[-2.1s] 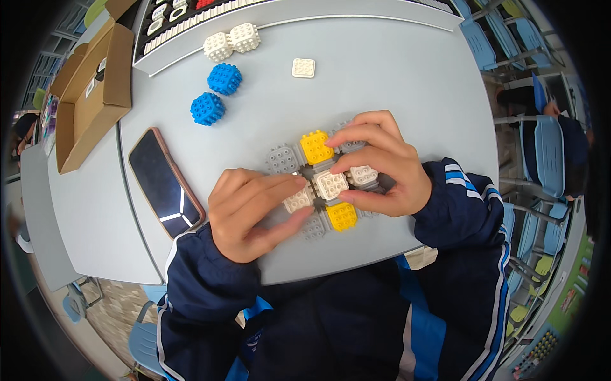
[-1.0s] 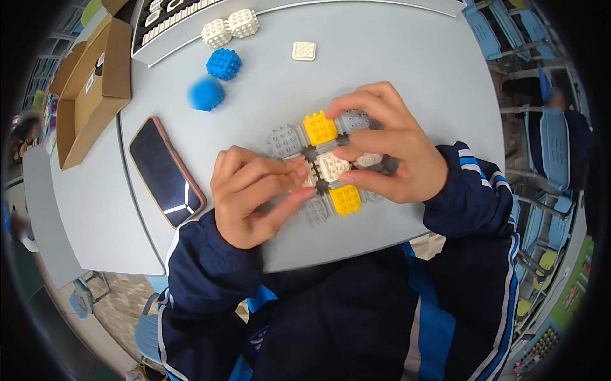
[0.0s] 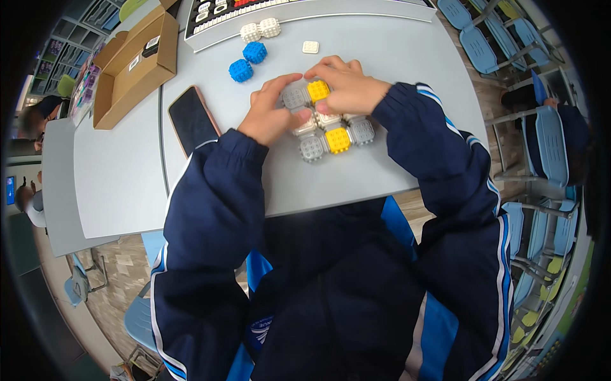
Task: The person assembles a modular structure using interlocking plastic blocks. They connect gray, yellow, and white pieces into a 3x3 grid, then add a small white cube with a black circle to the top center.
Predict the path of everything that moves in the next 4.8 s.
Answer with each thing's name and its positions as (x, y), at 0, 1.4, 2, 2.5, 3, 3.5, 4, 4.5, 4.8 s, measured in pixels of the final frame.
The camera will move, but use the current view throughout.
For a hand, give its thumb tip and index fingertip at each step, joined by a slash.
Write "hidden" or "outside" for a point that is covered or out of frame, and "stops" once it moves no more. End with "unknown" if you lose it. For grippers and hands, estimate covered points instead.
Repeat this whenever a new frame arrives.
flat white square connector plate: (310, 47) (328, 56) (348, 105) (346, 102) (343, 103) (342, 105) (345, 105) stops
flat white square connector plate: (304, 123) (295, 116) (295, 116) (295, 116) (295, 116) (296, 121) (295, 112) stops
left hand: (307, 115)/(299, 78) (301, 103)/(297, 81) (306, 107)/(301, 88) (316, 109)/(296, 80) (321, 114)/(304, 81) (310, 112)/(305, 81) (304, 113)/(295, 74) stops
right hand: (324, 110)/(308, 78) (336, 76)/(337, 56) (357, 123)/(351, 101) (352, 101)/(348, 55) (341, 102)/(309, 56) (338, 104)/(299, 59) (339, 104)/(331, 66) (341, 107)/(328, 74) (342, 104)/(329, 81)

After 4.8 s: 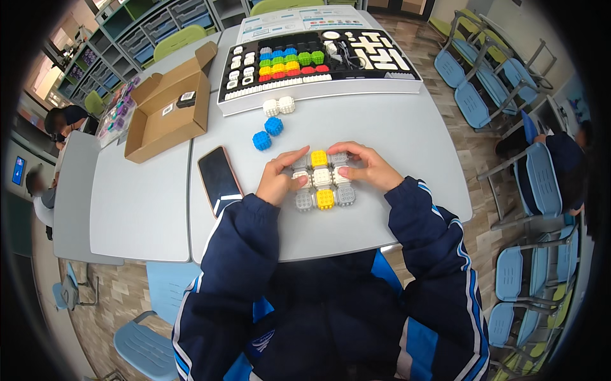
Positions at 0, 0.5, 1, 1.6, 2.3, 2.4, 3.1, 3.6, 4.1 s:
3x3 grid of gray, yellow and white blocks: (322, 179) (320, 166) stops
flat white square connector plate: (341, 174) (339, 163) stops
white cube with black circle: hidden hidden hidden hidden (243, 66) (248, 60) (328, 115) (331, 119) (328, 122)
left hand: (304, 182)/(307, 149) (284, 152)/(275, 123) (239, 85)/(243, 77) (232, 87)/(240, 81) (226, 65)/(238, 58) (228, 60)/(241, 51) (313, 117)/(319, 107) (313, 136)/(313, 126) (320, 150)/(321, 149)
right hand: (339, 174)/(329, 154) (343, 161)/(338, 147) (340, 156)/(335, 144) (339, 156)/(335, 146) (334, 165)/(328, 149) (332, 168)/(325, 151) (330, 125)/(329, 108) (338, 124)/(330, 113) (335, 131)/(329, 116)

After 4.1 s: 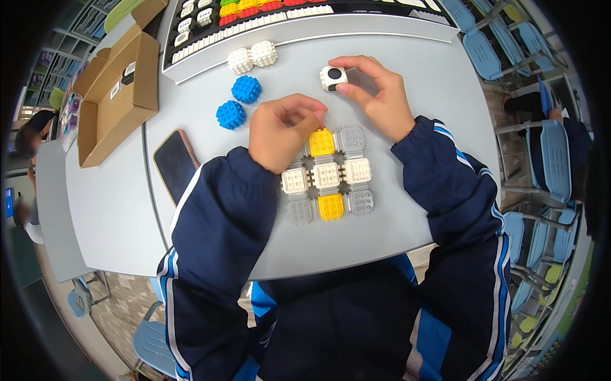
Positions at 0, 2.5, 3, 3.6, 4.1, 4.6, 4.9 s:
left hand: (320, 117)/(321, 113) (296, 118)/(293, 113) (299, 114)/(296, 109) (303, 115)/(299, 112) (299, 112)/(297, 110) (276, 121)/(293, 124) (282, 132)/(294, 135)

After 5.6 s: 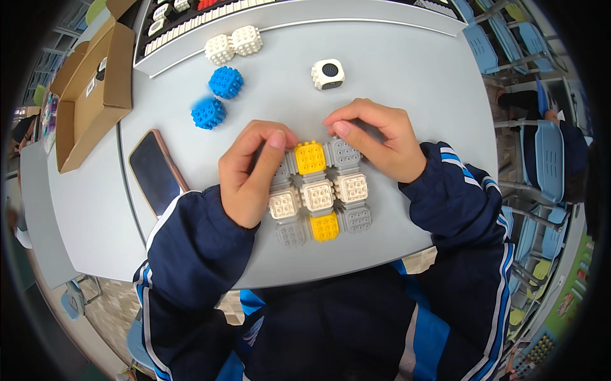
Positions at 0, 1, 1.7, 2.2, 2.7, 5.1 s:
left hand: (278, 138)/(292, 144) (291, 140)/(298, 145) unknown

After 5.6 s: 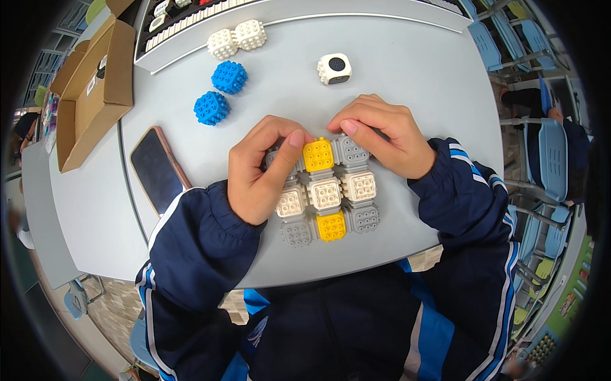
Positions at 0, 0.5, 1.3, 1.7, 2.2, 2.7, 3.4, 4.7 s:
right hand: (345, 127)/(335, 129) (345, 127)/(336, 128) (343, 127)/(334, 129) (346, 127)/(336, 128) (344, 128)/(335, 129) (407, 6)/(405, 1) outside outside

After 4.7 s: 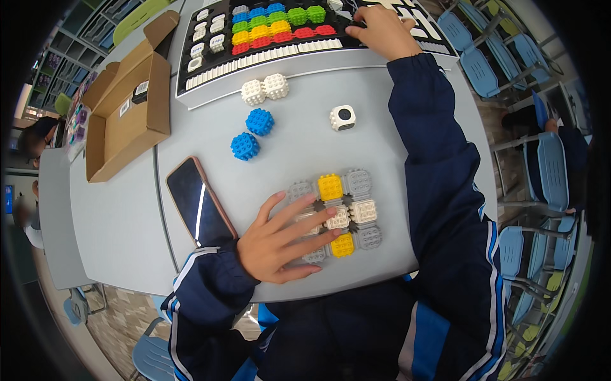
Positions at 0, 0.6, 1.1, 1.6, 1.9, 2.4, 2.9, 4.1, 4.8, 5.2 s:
3x3 grid of gray, yellow and white blocks: (335, 216) (327, 219) (335, 173) (337, 171) (337, 171) (337, 171) (337, 171) (337, 171) (335, 166) (335, 167)
flat white square connector plate: (364, 211) (349, 201) (326, 144) (329, 142) (329, 142) (329, 142) (329, 142) (329, 142) (330, 136) (328, 137)
flat white square connector plate: (337, 217) (328, 220) (335, 172) (337, 170) (337, 170) (337, 170) (337, 170) (337, 170) (336, 164) (336, 165)
flat white square connector plate: (307, 223) (326, 211) (344, 201) (345, 199) (345, 199) (345, 199) (345, 199) (345, 199) (343, 193) (342, 194)
white cube with black circle: (343, 117) (329, 87) stops
left hand: (312, 266)/(329, 237) (297, 258)/(329, 231) (347, 213)/(344, 171) (332, 226)/(315, 178) (324, 227)/(318, 192) (320, 221)/(323, 193) (319, 218)/(326, 196) (295, 227)/(288, 220) (290, 220)/(282, 216) (292, 221)/(282, 211)
right hand: (349, 26)/(356, 23) (335, 101)/(315, 90) (352, 46)/(344, 32) (416, 44)/(423, 39) (409, 26)/(414, 19) (400, 20)/(403, 19) (415, 24)/(419, 16) (388, 197)/(394, 181) (382, 201)/(391, 192) (383, 199)/(386, 186)

